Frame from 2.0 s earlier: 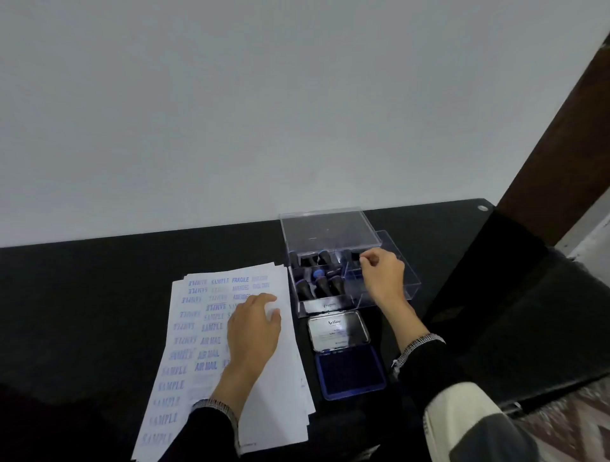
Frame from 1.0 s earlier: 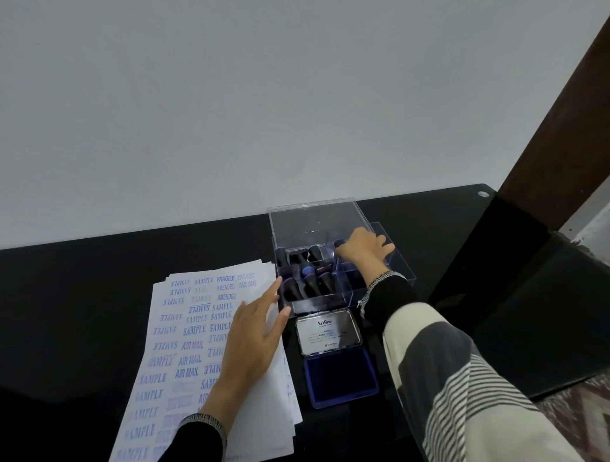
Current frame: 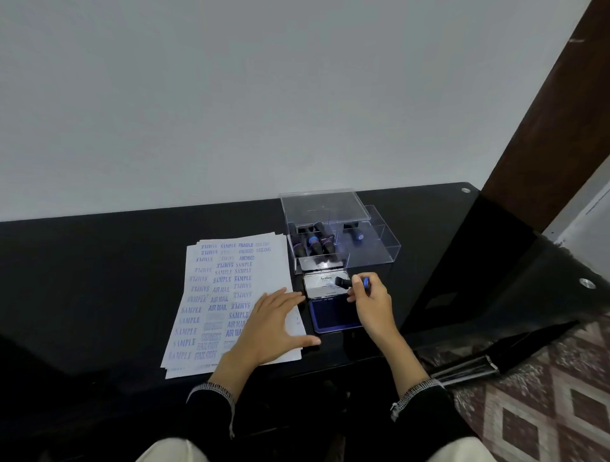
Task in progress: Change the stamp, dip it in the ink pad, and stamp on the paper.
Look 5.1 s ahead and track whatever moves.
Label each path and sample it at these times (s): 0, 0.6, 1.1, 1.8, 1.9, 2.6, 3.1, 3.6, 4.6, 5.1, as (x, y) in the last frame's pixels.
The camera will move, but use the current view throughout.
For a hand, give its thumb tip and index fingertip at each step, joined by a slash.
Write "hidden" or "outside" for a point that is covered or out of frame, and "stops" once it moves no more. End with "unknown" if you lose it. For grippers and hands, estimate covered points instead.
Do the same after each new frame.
black stamp with bright blue top: (355, 284) (351, 286) (340, 292) (336, 293) (335, 291) (335, 292) (336, 290) (338, 297) (335, 289) (339, 296)
left hand: (320, 338)/(306, 293) (322, 329)/(309, 291) (322, 329)/(309, 291) (313, 319)/(307, 293) stops
right hand: (356, 276)/(351, 282) (345, 276)/(345, 283) (332, 287)/(340, 294) (330, 287)/(336, 293) (330, 287)/(336, 293) (330, 285)/(335, 291) (331, 285)/(335, 290) (332, 295)/(336, 299) (330, 285)/(334, 289) (332, 294)/(337, 297)

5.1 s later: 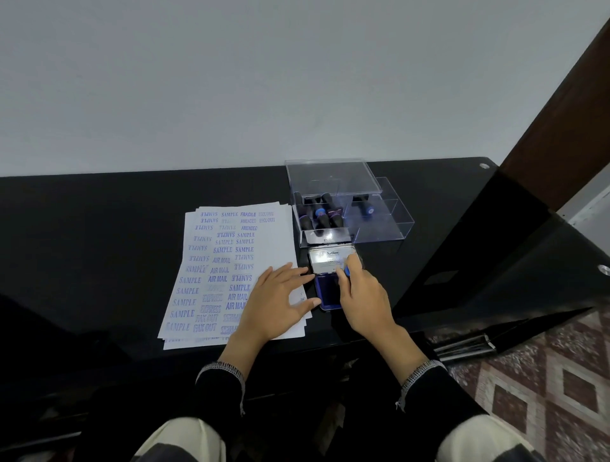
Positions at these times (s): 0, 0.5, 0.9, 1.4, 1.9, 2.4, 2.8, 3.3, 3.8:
black stamp with bright blue top: (346, 273) (344, 269) (343, 269) (342, 264) (346, 275) (343, 266) (343, 269) (344, 267) (307, 255)
left hand: (318, 296)/(313, 270) (319, 296)/(314, 269) (318, 296)/(313, 269) (319, 296)/(313, 269) (318, 296)/(313, 270) (319, 295)/(313, 269) (318, 295)/(313, 269) (319, 295)/(314, 270) (230, 251)/(235, 245)
right hand: (339, 271)/(344, 274) (339, 264)/(344, 268) (338, 264)/(343, 268) (338, 261)/(342, 264) (340, 273)/(344, 275) (338, 263)/(343, 265) (338, 266)/(342, 267) (340, 265)/(343, 266) (303, 250)/(302, 253)

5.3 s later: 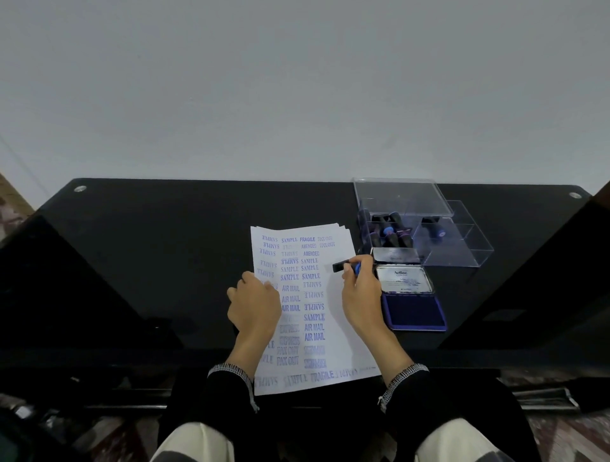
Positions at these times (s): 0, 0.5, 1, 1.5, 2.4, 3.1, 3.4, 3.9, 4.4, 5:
black stamp with bright blue top: (349, 267) (350, 259) (337, 242) (326, 233) (319, 237) (317, 238) stops
left hand: (265, 279)/(256, 281) (267, 288)/(255, 284) (303, 264)/(296, 243) (310, 268)/(301, 237) (311, 264)/(307, 238) (312, 264)/(308, 240) (313, 264)/(308, 239) (310, 264)/(298, 240) (297, 259)/(286, 241) (296, 259)/(286, 241)
right hand: (346, 266)/(346, 266) (348, 256)/(348, 257) (339, 235)/(336, 240) (319, 224)/(327, 232) (312, 230)/(320, 231) (309, 231)/(315, 231) (312, 226)/(316, 236) (317, 227)/(319, 241) (315, 225)/(316, 238) (313, 232)/(316, 238)

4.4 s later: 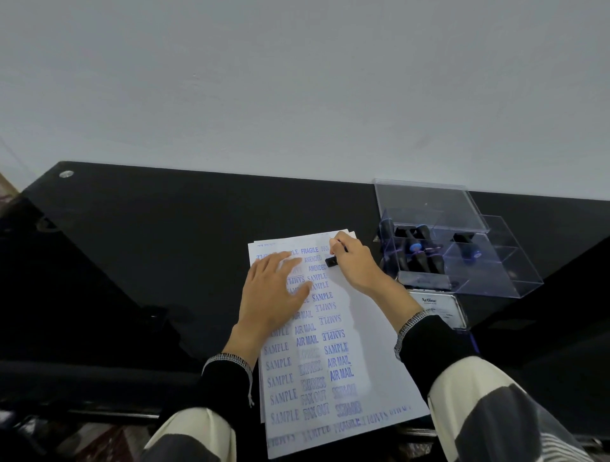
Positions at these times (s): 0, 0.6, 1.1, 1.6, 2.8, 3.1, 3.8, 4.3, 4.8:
right hand: (333, 239)/(333, 254) (330, 246)/(333, 253) (326, 238)/(331, 245) (332, 248)/(337, 254) (328, 238)/(332, 243) stops

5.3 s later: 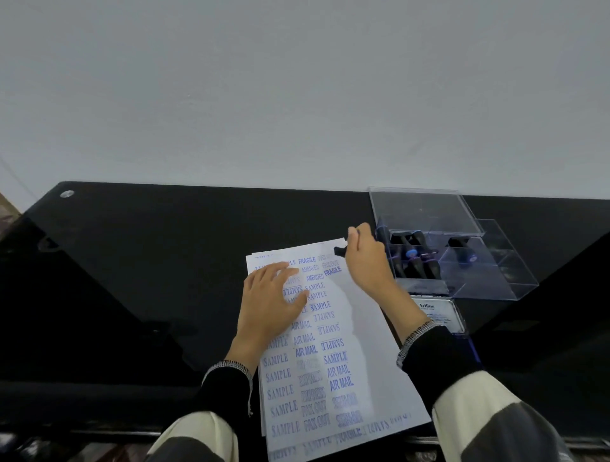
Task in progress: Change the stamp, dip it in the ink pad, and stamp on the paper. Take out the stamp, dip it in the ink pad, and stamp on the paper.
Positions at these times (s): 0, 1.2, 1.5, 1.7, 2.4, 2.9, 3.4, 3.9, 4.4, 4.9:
black stamp with bright blue top: (343, 250) (355, 275) (361, 276) (402, 260) (468, 238) (460, 232) (451, 237) (445, 246) stops
black stamp with dark blue handle: (464, 251) (464, 251) (464, 251) (464, 251) hidden hidden hidden hidden hidden (477, 221)
stack of white paper with blue stamp marks: (320, 340) (316, 335) (312, 334) (315, 327) stops
left hand: (306, 286)/(295, 265) (309, 286)/(298, 265) (303, 283)/(302, 269) (327, 281)/(330, 270) (366, 290)/(364, 278) stops
right hand: (351, 228)/(352, 241) (349, 278)/(346, 273) (355, 279)/(353, 269) (396, 259)/(398, 250) (474, 239)/(473, 231) (463, 231)/(464, 224) (450, 231)/(456, 228) (470, 238)/(462, 231) (468, 241)/(480, 238) (473, 225)/(479, 229)

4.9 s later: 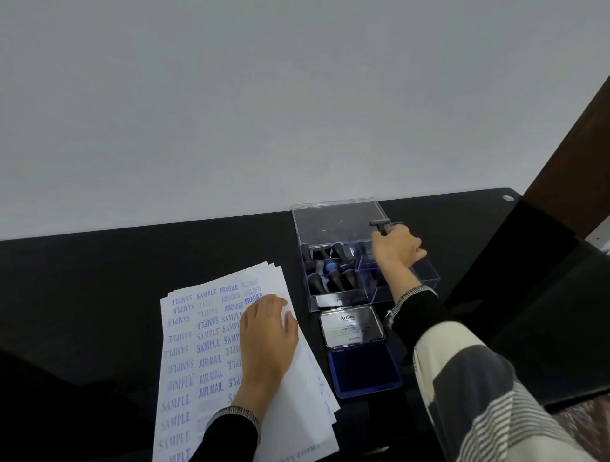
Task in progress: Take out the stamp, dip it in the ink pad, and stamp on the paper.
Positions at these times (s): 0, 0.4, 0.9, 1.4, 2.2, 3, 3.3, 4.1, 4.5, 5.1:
black stamp with dark blue handle: (381, 227) (324, 250) (289, 308) (290, 297) (311, 281) (358, 337) stops
stack of white paper with blue stamp marks: (238, 362) (238, 362) (240, 371) (240, 350) (239, 347) (235, 351) stops
left hand: (287, 313)/(284, 304) (259, 315)/(264, 301) (193, 350)/(154, 349) (186, 326)/(182, 309) (217, 321)/(227, 300) (334, 392)/(322, 345) (343, 406)/(326, 342) (340, 399)/(326, 346) stops
right hand: (380, 231)/(387, 233) (325, 254)/(319, 258) (273, 343)/(295, 314) (283, 322)/(289, 306) (286, 300)/(294, 295) (363, 328)/(362, 336) (363, 335)/(368, 339) (360, 341)/(365, 352) (359, 343)/(366, 353) (360, 337)/(364, 344)

